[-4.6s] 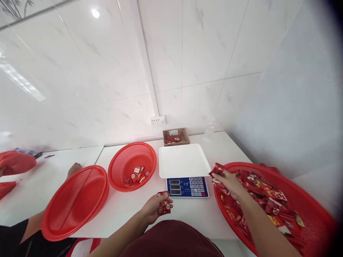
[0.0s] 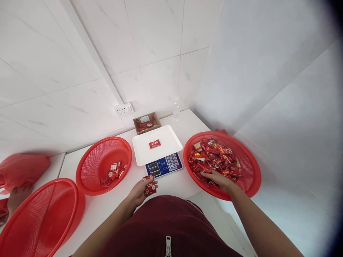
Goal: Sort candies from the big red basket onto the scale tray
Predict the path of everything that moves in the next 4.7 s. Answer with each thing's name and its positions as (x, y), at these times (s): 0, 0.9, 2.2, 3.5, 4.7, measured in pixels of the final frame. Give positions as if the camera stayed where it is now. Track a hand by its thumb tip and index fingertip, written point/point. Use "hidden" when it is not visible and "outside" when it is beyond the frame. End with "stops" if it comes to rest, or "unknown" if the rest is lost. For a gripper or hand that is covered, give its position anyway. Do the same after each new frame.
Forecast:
bunch of dark red patterned candy packets: (150, 186) (147, 188) (152, 187) (151, 188) (123, 199)
small red and white candy: hidden (180, 152) (163, 146) stops
left hand: (152, 177)/(153, 178) (149, 178)/(150, 179) (156, 177)/(156, 178) (154, 179)/(155, 179) (125, 188)/(127, 189)
right hand: (199, 172)/(199, 173) (177, 147)/(177, 148) (206, 176)/(205, 170) (203, 182)/(202, 185) (154, 151)/(155, 152)

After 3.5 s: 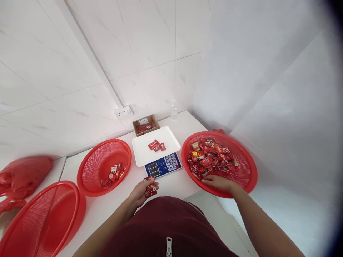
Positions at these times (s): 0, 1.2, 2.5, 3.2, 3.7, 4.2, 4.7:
bunch of dark red patterned candy packets: (151, 188) (124, 199) (139, 194) (168, 191) (161, 189) (135, 202) (128, 201)
long red and white candy packet: hidden (158, 156) (152, 153) stops
flat red candy packet: hidden hidden hidden (211, 160) (178, 151) (159, 148) (161, 151)
left hand: (153, 178)/(154, 179) (125, 188)/(127, 189) (142, 185)/(144, 186) (168, 181)/(169, 182) (161, 180)/(162, 180) (135, 191)/(136, 191) (129, 191)/(131, 190)
right hand: (201, 181)/(201, 184) (153, 152)/(155, 153) (206, 166)/(208, 161) (210, 159)/(211, 160) (179, 150)/(179, 149) (152, 156)/(154, 146) (161, 147)/(162, 140)

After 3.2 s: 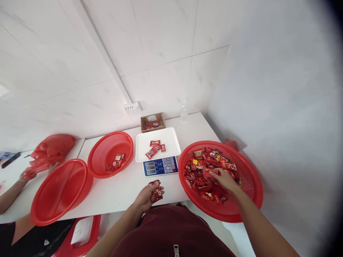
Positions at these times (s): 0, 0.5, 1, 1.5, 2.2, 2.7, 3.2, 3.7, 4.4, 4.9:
bunch of dark red patterned candy packets: (156, 192) (150, 188) (126, 192) (121, 189) (133, 184) (132, 189) (134, 190) (134, 190) (135, 187) (132, 186)
flat red candy packet: (211, 172) (176, 156) (158, 148) (160, 152) stops
red candy with gold lettering: hidden hidden hidden hidden hidden hidden hidden hidden (199, 174) (180, 157)
left hand: (158, 183)/(159, 183) (151, 180)/(153, 180) (127, 183)/(129, 183) (123, 181)/(125, 181) (136, 180)/(138, 177) (135, 183)/(137, 181) (136, 184)/(138, 182) (137, 184)/(139, 182) (137, 182)/(139, 180) (134, 181)/(136, 179)
right hand: (209, 171)/(210, 173) (176, 156)/(177, 155) (150, 155)/(155, 146) (159, 148)/(163, 141) (193, 177)/(194, 176) (199, 183)/(198, 179) (197, 182)/(202, 171) (195, 187)/(199, 180) (197, 175)/(198, 171) (178, 157)/(178, 156)

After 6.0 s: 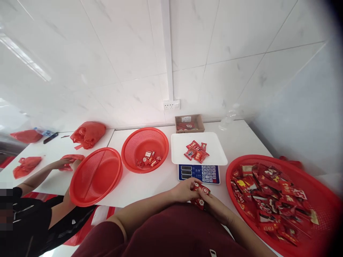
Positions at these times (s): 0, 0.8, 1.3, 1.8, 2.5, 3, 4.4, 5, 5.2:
bunch of dark red patterned candy packets: (200, 196) (215, 199) (226, 199) (236, 199) (228, 201) stops
red plastic mesh basket: (96, 176) (96, 176) (96, 176) (96, 176) (96, 176) (96, 176) (120, 170) (141, 167) (141, 167)
long red and white candy packet: (190, 153) (190, 153) (190, 153) hidden hidden (189, 152) hidden (155, 159) (155, 159)
left hand: (205, 197)/(203, 185) (215, 192)/(215, 187) unknown
right hand: (198, 187)/(186, 187) (214, 193)/(203, 196) unknown

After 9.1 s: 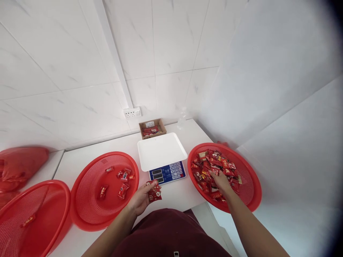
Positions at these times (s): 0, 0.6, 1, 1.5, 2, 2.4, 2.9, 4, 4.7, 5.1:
bunch of dark red patterned candy packets: (154, 191) (152, 193) (152, 192) (152, 193) (152, 194) (146, 195) (147, 195) (146, 196) (142, 197) (143, 195)
small red candy with white lettering: (214, 173) (160, 151) stops
cream and yellow candy packet: hidden hidden (201, 174) (197, 176) (185, 157) (166, 157) stops
red and gold candy packet: hidden hidden hidden hidden hidden (169, 155) (157, 153) stops
slim red candy packet: hidden hidden hidden hidden hidden hidden (175, 155) (188, 155) (171, 154) (193, 156)
left hand: (156, 182)/(157, 183) (153, 184)/(154, 185) (154, 183)/(155, 184) (154, 184)/(155, 185) (153, 184)/(154, 185) (147, 186)/(149, 187) (148, 185)/(149, 186) (148, 186)/(149, 187) (143, 187)/(144, 187) (144, 188)/(145, 186)
right hand: (209, 170)/(211, 169) (195, 163)/(196, 159) (194, 176)/(194, 175) (195, 175)/(195, 174) (185, 156)/(185, 159) (173, 148)/(173, 147) (174, 150)/(175, 144) (185, 155)/(185, 155) (167, 155)/(168, 149) (190, 156)/(189, 153)

